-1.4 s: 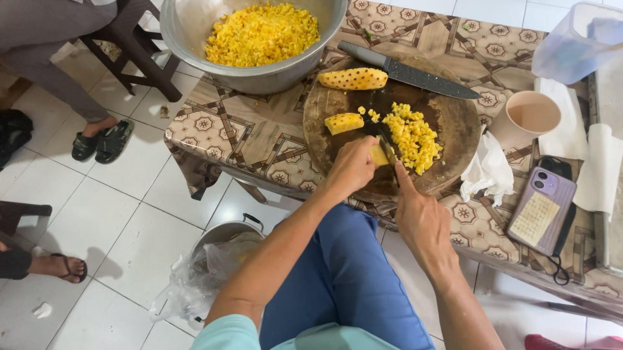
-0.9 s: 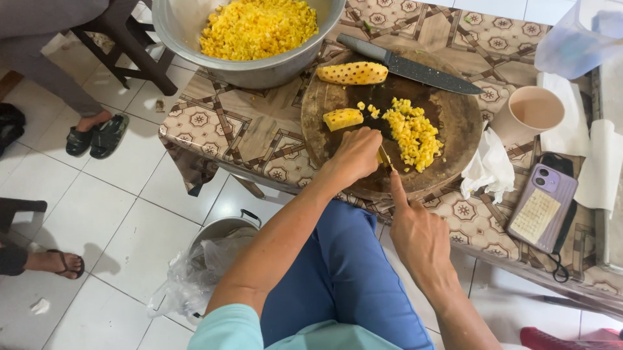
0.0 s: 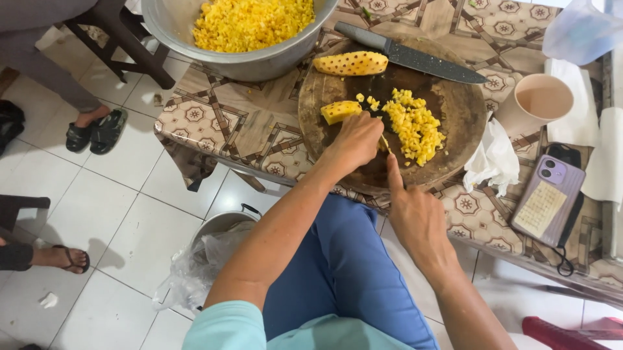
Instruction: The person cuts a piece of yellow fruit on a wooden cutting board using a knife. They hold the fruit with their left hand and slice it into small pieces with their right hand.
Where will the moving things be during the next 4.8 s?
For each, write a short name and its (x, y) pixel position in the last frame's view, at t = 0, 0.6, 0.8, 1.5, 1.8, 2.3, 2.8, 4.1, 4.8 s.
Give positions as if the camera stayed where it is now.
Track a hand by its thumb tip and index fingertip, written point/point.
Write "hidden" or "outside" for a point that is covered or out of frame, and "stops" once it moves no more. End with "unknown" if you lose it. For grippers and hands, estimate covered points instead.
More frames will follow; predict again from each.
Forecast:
small paring knife: (386, 146) (385, 143) (388, 142) (379, 141) (380, 138) (384, 156) (403, 138) (395, 144) (400, 140)
right hand: (405, 194)/(395, 159) (405, 186)/(393, 149) (407, 182)/(398, 151) (392, 184)/(384, 152) (394, 184)/(385, 148) (401, 193)/(391, 154) (415, 176)/(412, 148) (414, 187)/(406, 156) (416, 180)/(409, 149)

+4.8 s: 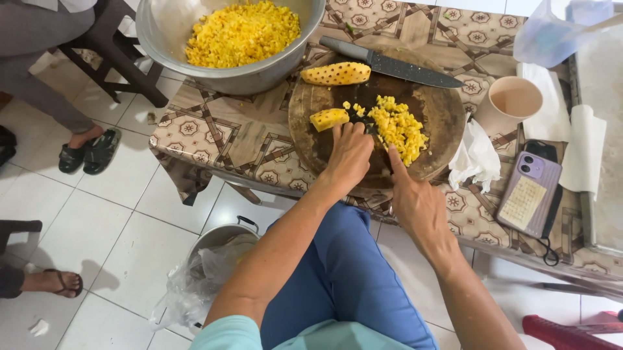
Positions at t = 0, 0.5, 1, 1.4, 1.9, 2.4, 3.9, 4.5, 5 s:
small paring knife: (386, 142) (382, 143) (379, 144) (378, 152) (375, 148) (372, 146) (368, 149) (364, 152) (360, 155)
left hand: (361, 160)/(363, 155) (362, 161)/(363, 158) (364, 160)/(364, 154) (366, 163)/(365, 156) (363, 164)/(362, 156) (358, 164)/(358, 156) (356, 154)/(355, 154) (349, 163)/(351, 153) (347, 162)/(348, 152)
right hand: (403, 178)/(395, 150) (402, 182)/(392, 150) (395, 180)/(387, 154) (395, 183)/(387, 157) (395, 182)/(385, 153) (392, 178)/(384, 152) (386, 179)/(379, 155) (386, 184)/(378, 159) (379, 184)/(371, 160)

